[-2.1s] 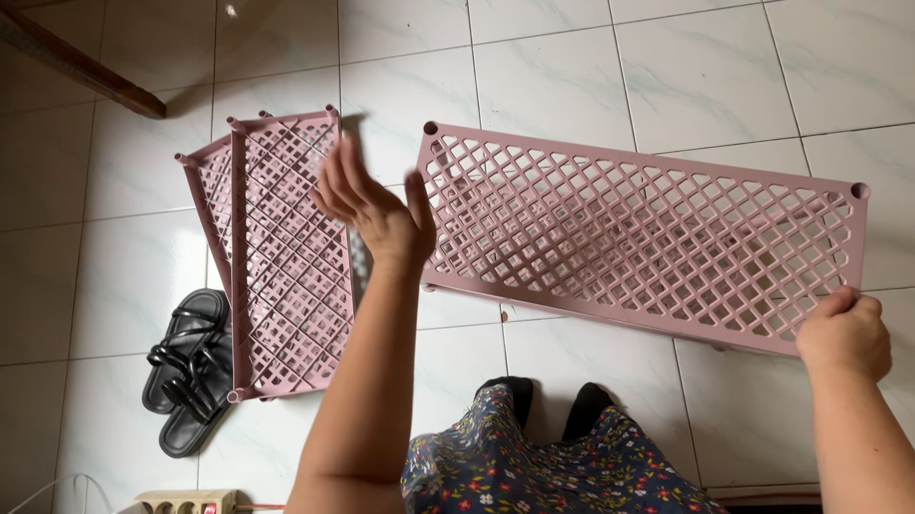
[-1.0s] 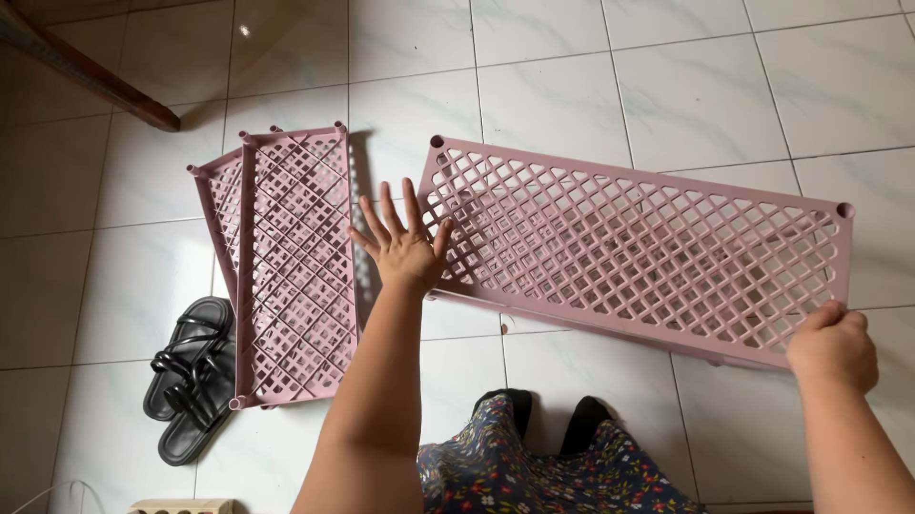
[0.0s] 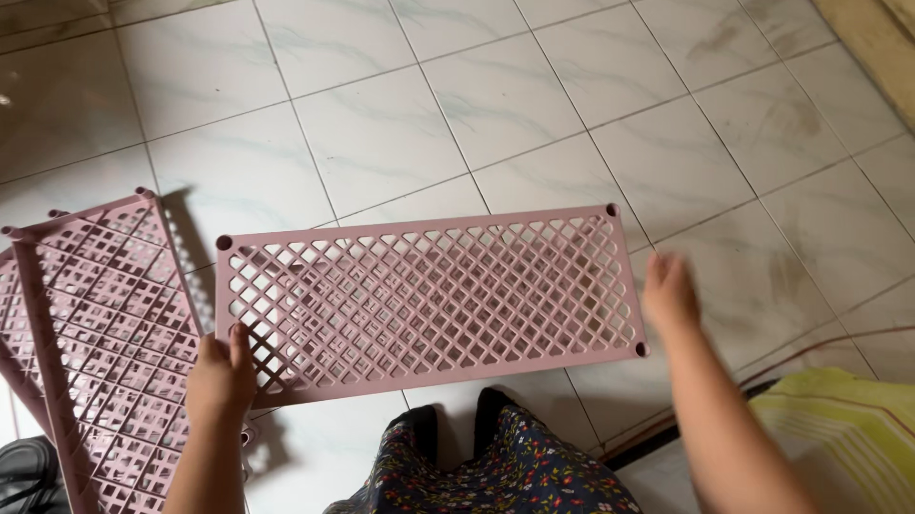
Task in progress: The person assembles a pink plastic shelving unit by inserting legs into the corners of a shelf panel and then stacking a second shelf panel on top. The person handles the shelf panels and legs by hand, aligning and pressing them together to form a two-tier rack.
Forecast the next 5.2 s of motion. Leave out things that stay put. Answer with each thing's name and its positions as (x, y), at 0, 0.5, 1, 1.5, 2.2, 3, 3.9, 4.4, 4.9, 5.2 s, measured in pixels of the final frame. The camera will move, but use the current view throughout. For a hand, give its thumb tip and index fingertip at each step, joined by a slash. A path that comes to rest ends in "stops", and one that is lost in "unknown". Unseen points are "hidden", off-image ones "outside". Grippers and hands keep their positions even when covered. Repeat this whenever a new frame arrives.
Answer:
pink lattice shelf panel: (429, 306) (426, 310) (434, 315) (435, 317) (435, 316) (465, 299) (476, 305) (480, 305) (485, 309) (476, 297)
left hand: (241, 329)/(231, 355) (248, 329)/(228, 369) (251, 331)/(234, 368) (251, 331)/(232, 369) (252, 330)/(234, 371) (258, 304)/(224, 312) (220, 133)/(143, 117) (249, 138)/(172, 110) (267, 160)/(197, 135) (297, 197)/(246, 168)
right hand: (650, 255)/(663, 262) (647, 96)/(711, 62) (630, 111)/(692, 87) (609, 131)/(668, 106) (599, 160)/(646, 139) (563, 242)/(586, 213) (569, 247)/(591, 216) stops

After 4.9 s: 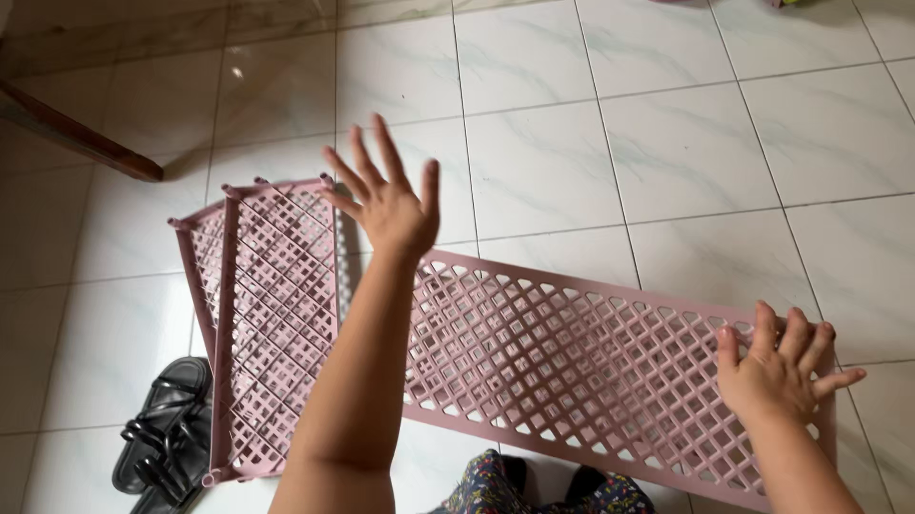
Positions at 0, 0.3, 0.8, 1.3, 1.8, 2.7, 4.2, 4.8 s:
pink lattice shelf panel: (608, 377) (615, 376) (609, 379) (569, 363) (549, 351) outside (556, 385) (560, 384)
left hand: (434, 172)/(379, 135) (448, 210)/(409, 171) (430, 236)/(385, 205) (365, 356)/(357, 358) (392, 341)/(348, 323) outside (639, 458)/(613, 368) (650, 467)/(615, 371)
right hand: (726, 335)/(764, 309) (726, 333)/(763, 308) (727, 338)/(780, 306) (797, 465)/(804, 455) outside outside outside outside

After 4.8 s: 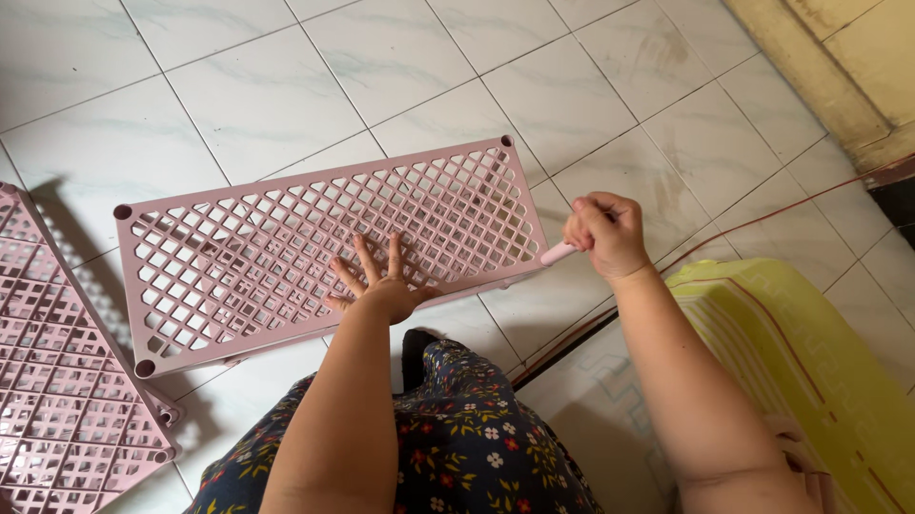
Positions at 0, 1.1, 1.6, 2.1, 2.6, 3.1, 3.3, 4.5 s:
right hand: (580, 199)/(592, 229) (567, 204)/(569, 202) (567, 240)/(553, 203) (600, 193)/(586, 213) (579, 233)/(561, 237) (609, 194)/(588, 222) (623, 190)/(594, 218) (572, 218)/(547, 229)

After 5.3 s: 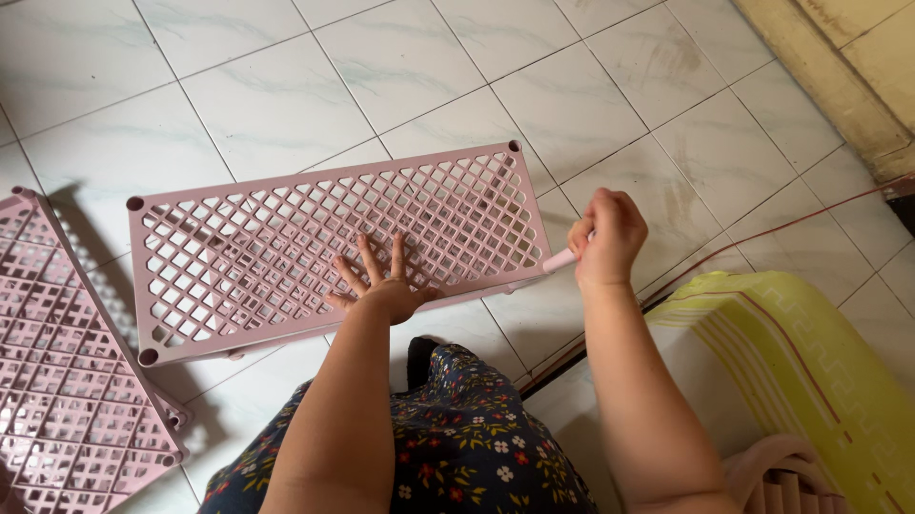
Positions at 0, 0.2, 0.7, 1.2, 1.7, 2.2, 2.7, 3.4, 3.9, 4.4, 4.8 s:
right hand: (596, 193)/(591, 212) (579, 221)/(549, 224) (587, 197)/(587, 219) (573, 218)/(549, 224) (575, 205)/(578, 219) (572, 227)/(559, 233) (578, 196)/(573, 214) (561, 217)/(556, 234) (569, 206)/(559, 213) (568, 212)/(563, 219) (574, 197)/(572, 206)

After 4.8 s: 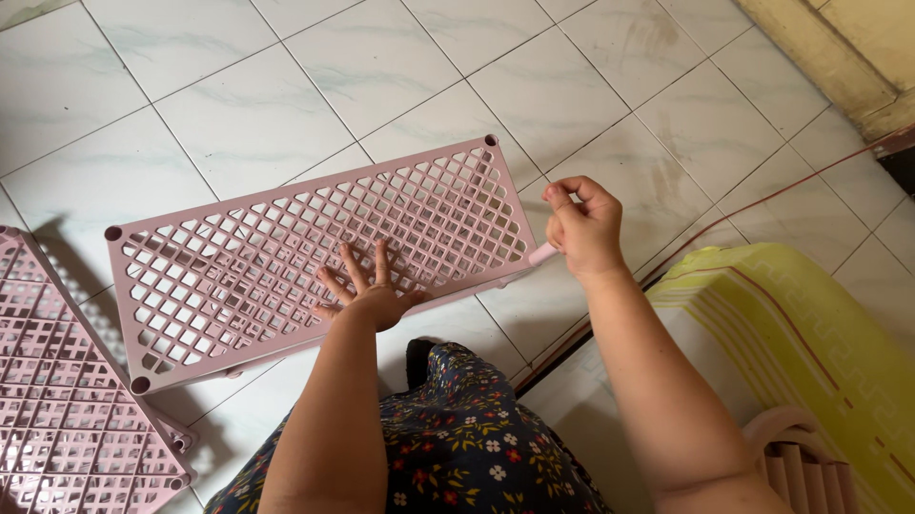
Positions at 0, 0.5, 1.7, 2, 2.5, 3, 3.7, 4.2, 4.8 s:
pink lattice shelf panel: (323, 260) (333, 265) (335, 274) (335, 274) (335, 274) (335, 274) (313, 289) (305, 287) (304, 289)
pink plastic tube leg: (556, 246) (569, 238) (555, 299) stops
pink plastic tube leg: hidden hidden (834, 474) outside (639, 328) (800, 244) (527, 157) (508, 153) (510, 156)
left hand: (433, 295)/(384, 243) (428, 296)/(384, 249) (589, 368)/(590, 338) (614, 314)/(602, 284) (605, 264)/(603, 247) (616, 253)/(602, 226) (424, 313)/(394, 219) stops
right hand: (553, 189)/(551, 198) (544, 185)/(546, 190) (833, 460)/(857, 441) outside (674, 396)/(654, 342) (877, 235)/(889, 230) (554, 89)/(538, 136) (506, 104)/(497, 132) (505, 102)/(497, 110)

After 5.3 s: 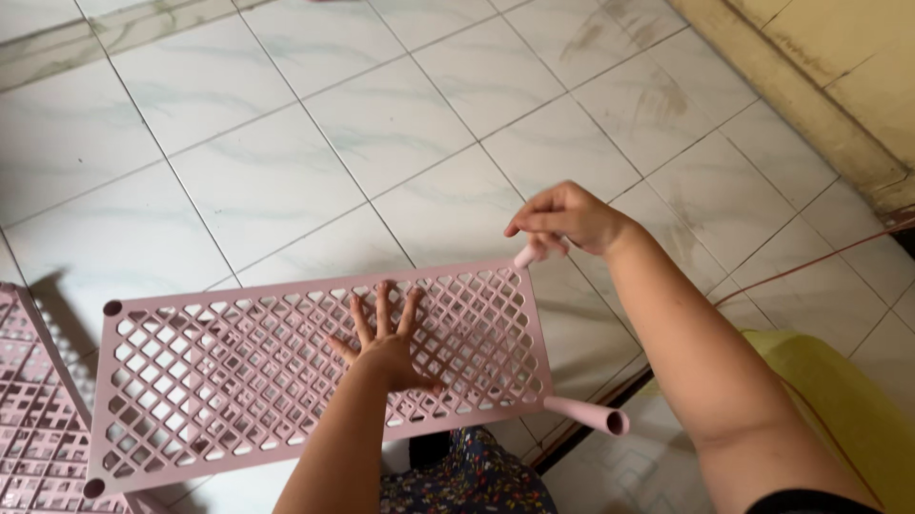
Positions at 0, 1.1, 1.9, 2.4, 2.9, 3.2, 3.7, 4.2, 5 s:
right hand: (530, 219)/(522, 231) (533, 199)/(531, 221) (540, 248)/(546, 242) (542, 185)/(554, 218) (518, 221)/(519, 223) (532, 190)/(531, 199) (521, 226)/(518, 223) (537, 179)/(534, 179) (533, 187)/(532, 188)

